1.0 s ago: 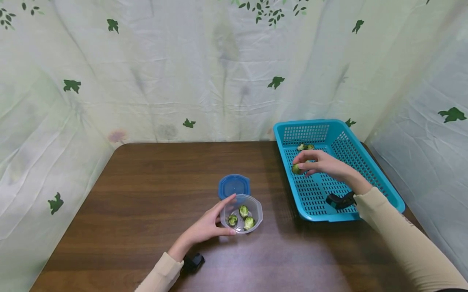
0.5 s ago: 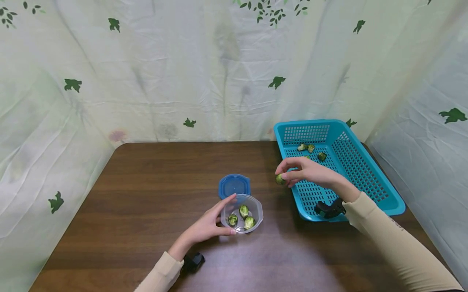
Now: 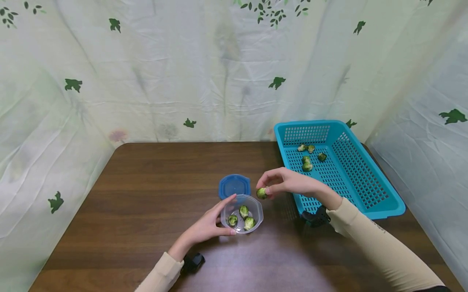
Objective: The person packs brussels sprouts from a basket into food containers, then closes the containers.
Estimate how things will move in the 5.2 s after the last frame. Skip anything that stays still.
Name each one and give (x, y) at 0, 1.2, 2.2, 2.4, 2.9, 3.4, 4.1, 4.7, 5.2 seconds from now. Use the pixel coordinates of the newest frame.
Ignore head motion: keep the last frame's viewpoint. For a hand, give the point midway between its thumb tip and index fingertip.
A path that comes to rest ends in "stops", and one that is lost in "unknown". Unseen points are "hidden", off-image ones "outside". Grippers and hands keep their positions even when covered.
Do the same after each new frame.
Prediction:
brussels sprout: (262, 193) (243, 220) (237, 226) stops
right hand: (254, 190) (235, 217) (245, 197) (251, 189) (268, 174) (280, 166) (296, 160) (301, 160) (303, 161)

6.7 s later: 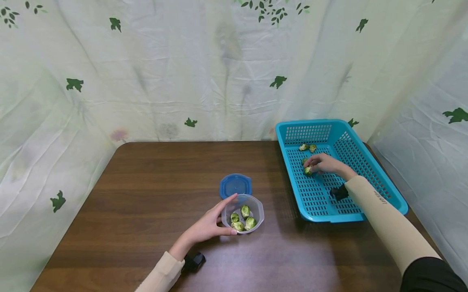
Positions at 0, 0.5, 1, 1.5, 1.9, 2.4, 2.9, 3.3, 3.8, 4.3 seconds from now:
brussels sprout: (308, 170) (307, 168) (306, 164) (304, 162) (300, 162) (288, 166) (276, 174) (267, 185) (255, 197) (248, 208)
right hand: (300, 168) (300, 165) (299, 161) (298, 157) (292, 157) (281, 163) (268, 172) (257, 182) (246, 195) (239, 205)

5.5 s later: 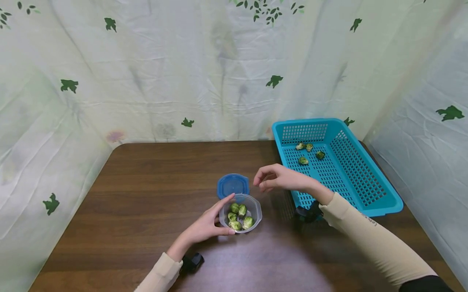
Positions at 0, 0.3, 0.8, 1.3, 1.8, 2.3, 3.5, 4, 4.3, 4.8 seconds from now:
right hand: (250, 186) (256, 180) (268, 168) (281, 159) (292, 154) (298, 152) (298, 158) stops

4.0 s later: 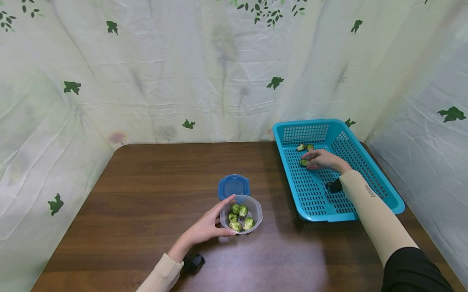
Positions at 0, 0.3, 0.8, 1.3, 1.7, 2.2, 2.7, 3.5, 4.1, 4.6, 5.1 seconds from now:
brussels sprout: (304, 162) (304, 164) (302, 164) (302, 163) (301, 161) (301, 161) (296, 161) (274, 172) (260, 186) (251, 197) (245, 207)
right hand: (298, 161) (298, 162) (297, 161) (296, 159) (296, 157) (295, 156) (291, 155) (269, 167) (255, 181) (245, 192) (239, 202)

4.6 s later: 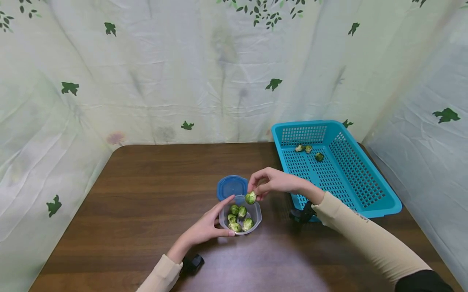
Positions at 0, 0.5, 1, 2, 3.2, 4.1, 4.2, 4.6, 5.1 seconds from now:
brussels sprout: (251, 198) (244, 208) (241, 215) (240, 218) stops
right hand: (245, 193) (239, 203) (236, 209) (245, 192) (273, 169) (291, 160) (293, 159) (301, 153) (310, 149)

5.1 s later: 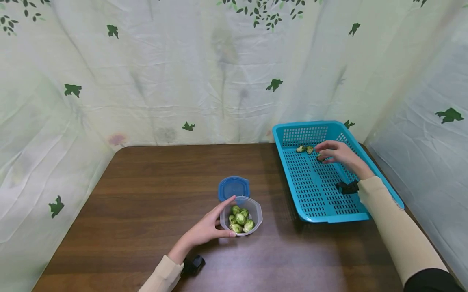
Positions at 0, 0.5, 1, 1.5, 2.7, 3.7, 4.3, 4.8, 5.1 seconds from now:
dark green brussels sprout: (321, 158) (321, 158) (321, 158) (321, 158) (319, 157) (317, 156) (312, 156) (304, 158) (298, 160)
right hand: (311, 149) (315, 148) (315, 149) (315, 155) (312, 155) (308, 154) (305, 154) (297, 155) (291, 157)

